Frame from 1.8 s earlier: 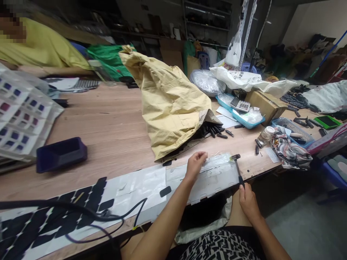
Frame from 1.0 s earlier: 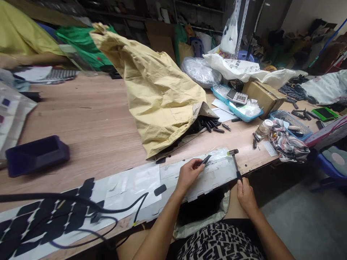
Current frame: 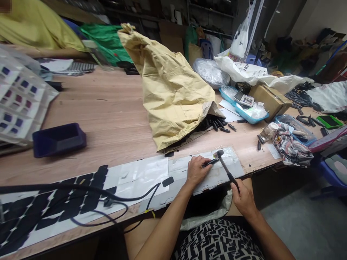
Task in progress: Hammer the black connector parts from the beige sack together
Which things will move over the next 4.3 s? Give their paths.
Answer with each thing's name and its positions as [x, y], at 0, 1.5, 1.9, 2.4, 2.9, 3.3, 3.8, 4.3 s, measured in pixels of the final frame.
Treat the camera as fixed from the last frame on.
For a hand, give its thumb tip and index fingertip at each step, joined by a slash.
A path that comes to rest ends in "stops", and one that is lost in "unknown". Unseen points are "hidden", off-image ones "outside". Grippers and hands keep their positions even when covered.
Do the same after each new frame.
small hammer with black grip: [225, 168] [238, 167] [237, 166] [237, 167] [227, 170] [225, 172] [234, 166] [240, 164]
black connector: [210, 162] [209, 175] hidden hidden hidden hidden hidden hidden
black connector: hidden hidden hidden [211, 158] [210, 165] [209, 165] [211, 164] hidden
left hand: [211, 164]/[211, 161] [214, 178]/[214, 169] [214, 124]/[206, 123] [210, 160]/[209, 158] [209, 167]/[210, 164] [209, 167]/[210, 164] [209, 167]/[210, 164] [210, 196]/[212, 188]
right hand: [233, 184]/[231, 185] [240, 179]/[239, 185] [240, 180]/[237, 183] [240, 180]/[237, 184] [235, 185]/[233, 189] [232, 187]/[231, 191] [238, 179]/[237, 183] [243, 176]/[241, 177]

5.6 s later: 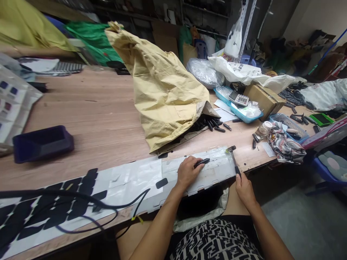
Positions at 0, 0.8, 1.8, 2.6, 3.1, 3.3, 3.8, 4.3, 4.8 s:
small hammer with black grip: [235, 162] [218, 169] [234, 164] [234, 163] [234, 164] [233, 164] [220, 171] [216, 174] [232, 165]
left hand: [203, 164]/[203, 161] [203, 162]/[203, 159] [204, 170]/[205, 166] [174, 145]/[173, 142] [201, 164]/[201, 161] [203, 167]/[203, 163] stops
right hand: [238, 175]/[236, 174] [225, 182]/[224, 184] [236, 175]/[235, 179] [236, 176]/[235, 179] [236, 176]/[235, 178] [237, 176]/[235, 179] [227, 186]/[226, 191] [224, 187]/[224, 191] [234, 178]/[233, 183]

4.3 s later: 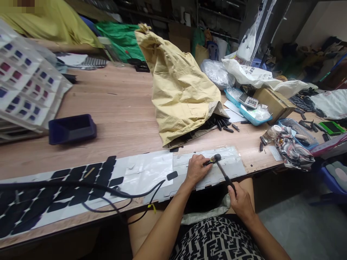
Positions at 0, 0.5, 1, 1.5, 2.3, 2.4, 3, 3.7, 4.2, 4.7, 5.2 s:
small hammer with black grip: [223, 173] [239, 166] [238, 166] [239, 166] [239, 167] [238, 167] [226, 172] [234, 168] [239, 167] stops
black connector: [209, 162] [214, 162] [200, 173] hidden hidden hidden hidden hidden hidden hidden hidden
black connector: hidden hidden hidden hidden [209, 165] [209, 165] [208, 164] [208, 164] [212, 189] hidden hidden
left hand: [211, 164]/[212, 161] [212, 165]/[212, 162] [206, 172]/[205, 166] [186, 139]/[181, 142] [210, 167]/[209, 164] [209, 167]/[208, 163] [209, 166]/[209, 163] [209, 166]/[209, 163] [216, 189]/[216, 185] [187, 138]/[182, 143] [210, 167]/[208, 165]
right hand: [230, 186]/[230, 191] [241, 178]/[239, 184] [241, 178]/[239, 184] [241, 179]/[239, 183] [241, 179]/[239, 184] [241, 179]/[239, 185] [232, 186]/[232, 191] [238, 182]/[236, 186] [241, 180]/[239, 184] stops

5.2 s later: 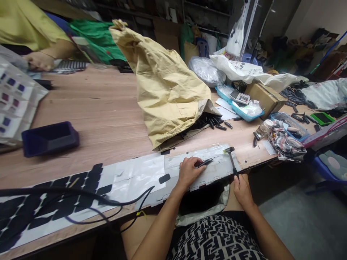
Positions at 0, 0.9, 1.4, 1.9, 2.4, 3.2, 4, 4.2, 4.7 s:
small hammer with black grip: [233, 164] [219, 170] [217, 173] [233, 164] [234, 163] [234, 164] [222, 169] [220, 169] [216, 174]
black connector: [204, 163] [202, 163] [201, 163] [206, 173] hidden hidden hidden hidden hidden
black connector: hidden hidden hidden hidden hidden [183, 140] [203, 163] stops
left hand: [204, 166]/[202, 164] [204, 165]/[204, 161] [204, 165]/[204, 162] [207, 176]/[207, 173] [182, 136]/[180, 137] [189, 138]/[185, 139] [205, 164]/[204, 161] stops
right hand: [235, 176]/[234, 181] [226, 184]/[226, 187] [224, 185]/[224, 189] [237, 175]/[236, 180] [236, 175]/[235, 180] [237, 176]/[235, 180] [229, 182]/[229, 187] [226, 183]/[227, 188] [223, 185]/[223, 189]

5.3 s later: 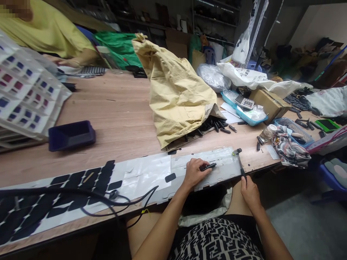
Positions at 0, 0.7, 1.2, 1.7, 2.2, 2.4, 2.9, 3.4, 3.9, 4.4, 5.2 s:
small hammer with black grip: [241, 166] [241, 166] [242, 166] [241, 166] [227, 169] [223, 170] [221, 173] [236, 167] stops
black connector: hidden hidden [193, 143] [206, 162] [206, 164] [205, 164] [204, 164] [206, 164] [208, 190] hidden hidden
left hand: [210, 170]/[209, 167] [189, 137]/[185, 140] [194, 146]/[191, 147] [206, 165]/[205, 162] [206, 166]/[206, 162] [206, 166]/[206, 162] [206, 166]/[207, 163] [205, 166]/[207, 163] [212, 192]/[212, 186] [193, 133]/[194, 140] [208, 167]/[204, 169]
right hand: [243, 178]/[242, 182] [243, 179]/[242, 182] [243, 179]/[242, 182] [243, 178]/[242, 182] [233, 182]/[232, 187] [229, 184]/[229, 188] [228, 186]/[227, 189] [238, 179]/[238, 184] stops

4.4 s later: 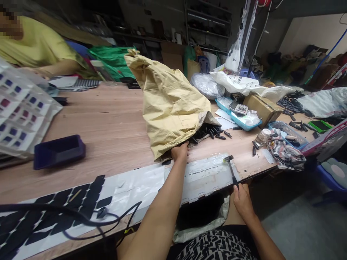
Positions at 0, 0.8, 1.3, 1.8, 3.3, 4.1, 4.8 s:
small hammer with black grip: [233, 173] [233, 173] [232, 173] [232, 173] [220, 179] [235, 172] [234, 171]
left hand: [188, 141]/[189, 147] [203, 175]/[200, 177] [206, 172]/[203, 169] [204, 172]/[205, 169] [206, 172]/[206, 170] [206, 174]/[206, 171] [198, 145]/[197, 148]
right hand: [236, 185]/[234, 189] [236, 186]/[234, 189] [236, 185]/[235, 190] [236, 185]/[235, 191] [227, 193]/[227, 198] [237, 184]/[237, 188] [237, 184]/[236, 188]

